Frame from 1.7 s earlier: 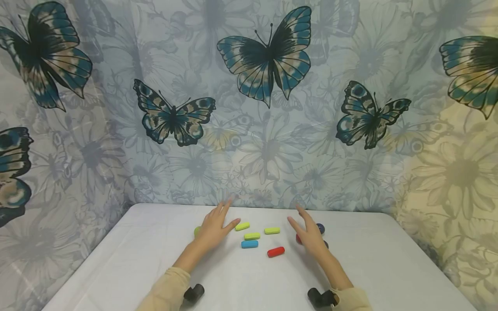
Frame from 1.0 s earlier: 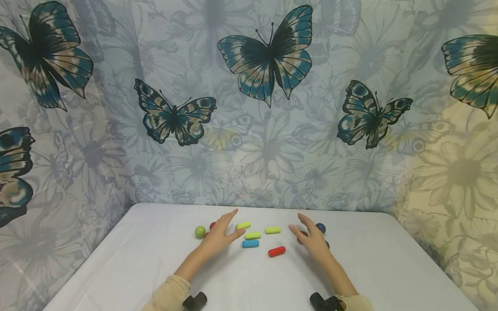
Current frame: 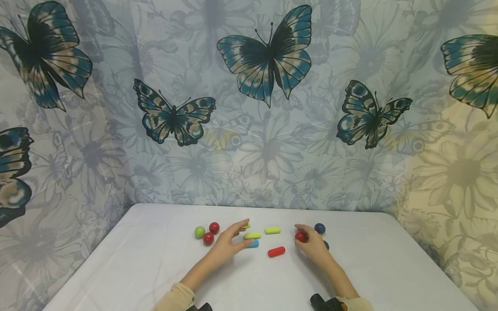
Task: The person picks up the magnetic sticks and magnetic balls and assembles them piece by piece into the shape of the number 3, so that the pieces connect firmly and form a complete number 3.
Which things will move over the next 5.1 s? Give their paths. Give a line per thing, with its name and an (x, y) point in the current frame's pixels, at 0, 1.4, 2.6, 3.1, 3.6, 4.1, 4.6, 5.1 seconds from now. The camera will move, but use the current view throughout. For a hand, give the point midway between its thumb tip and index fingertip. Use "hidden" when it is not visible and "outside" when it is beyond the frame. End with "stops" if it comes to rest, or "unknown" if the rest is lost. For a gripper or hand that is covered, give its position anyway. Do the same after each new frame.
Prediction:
red magnetic stick: (276, 251) (276, 251) (276, 252) (275, 251) (272, 251) (264, 253) stops
red magnetic ball: (300, 237) (299, 236) (299, 236) (298, 236) (299, 236) (298, 236) (294, 236) (285, 240)
left hand: (258, 231) (277, 244) (281, 252) (280, 253) (276, 253) (268, 254) (265, 256) (264, 257)
right hand: (304, 235) (302, 236) (303, 237) (304, 238) (304, 238) (303, 237) (298, 236) (288, 241)

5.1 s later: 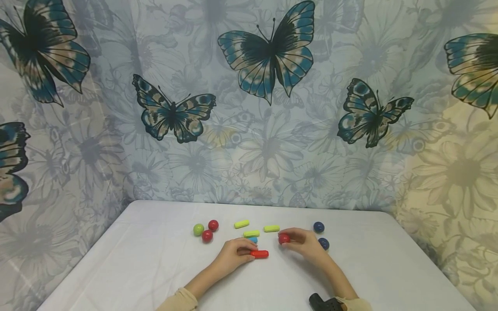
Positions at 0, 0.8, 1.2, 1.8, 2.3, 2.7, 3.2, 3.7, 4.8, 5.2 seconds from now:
red magnetic ball: (284, 238) (277, 247) (276, 249) stops
left hand: (263, 256) (263, 255) (263, 255) (262, 254) (263, 254) (262, 253) (250, 238) (231, 228) (219, 234) (220, 238)
right hand: (288, 240) (281, 247) (279, 250) stops

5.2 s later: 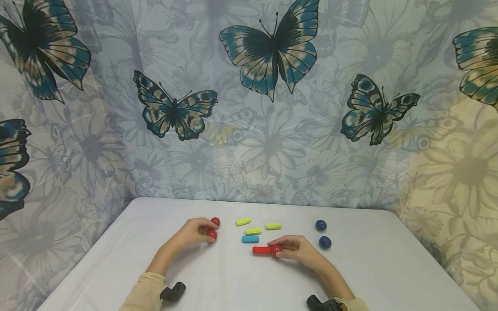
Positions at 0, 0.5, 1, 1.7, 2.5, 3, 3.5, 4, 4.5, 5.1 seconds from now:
red magnetic ball: (212, 235) (214, 235) (223, 236) (236, 241) (244, 248) (246, 248) stops
left hand: (222, 235) (224, 236) (233, 237) (245, 243) (253, 248) (255, 249) (256, 250) (256, 248) (262, 246) (271, 246)

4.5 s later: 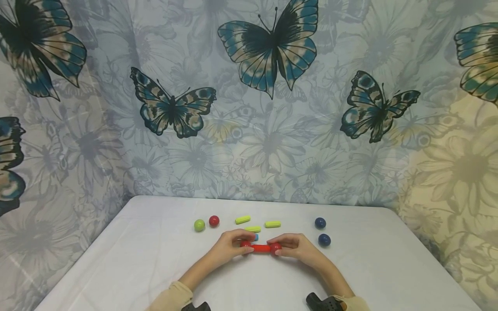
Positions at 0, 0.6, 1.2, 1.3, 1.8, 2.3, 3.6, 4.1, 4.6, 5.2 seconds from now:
left hand: (261, 244) (270, 244) (274, 246) stops
right hand: (279, 248) (279, 248) (280, 246) (280, 246) (282, 238) (288, 230) (277, 222) (275, 223) (275, 223) (280, 228)

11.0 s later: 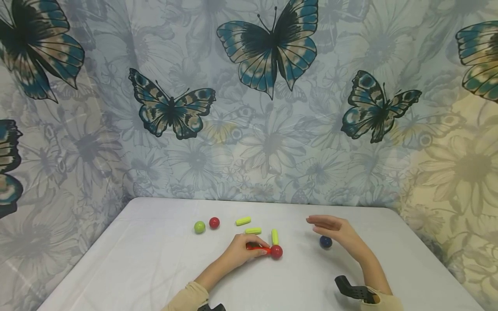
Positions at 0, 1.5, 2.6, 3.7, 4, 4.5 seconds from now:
dark blue magnetic ball: (325, 241) (317, 244) (293, 231) (277, 223) stops
right hand: (319, 223) (322, 243) (298, 231) (283, 221) (281, 221) (279, 223)

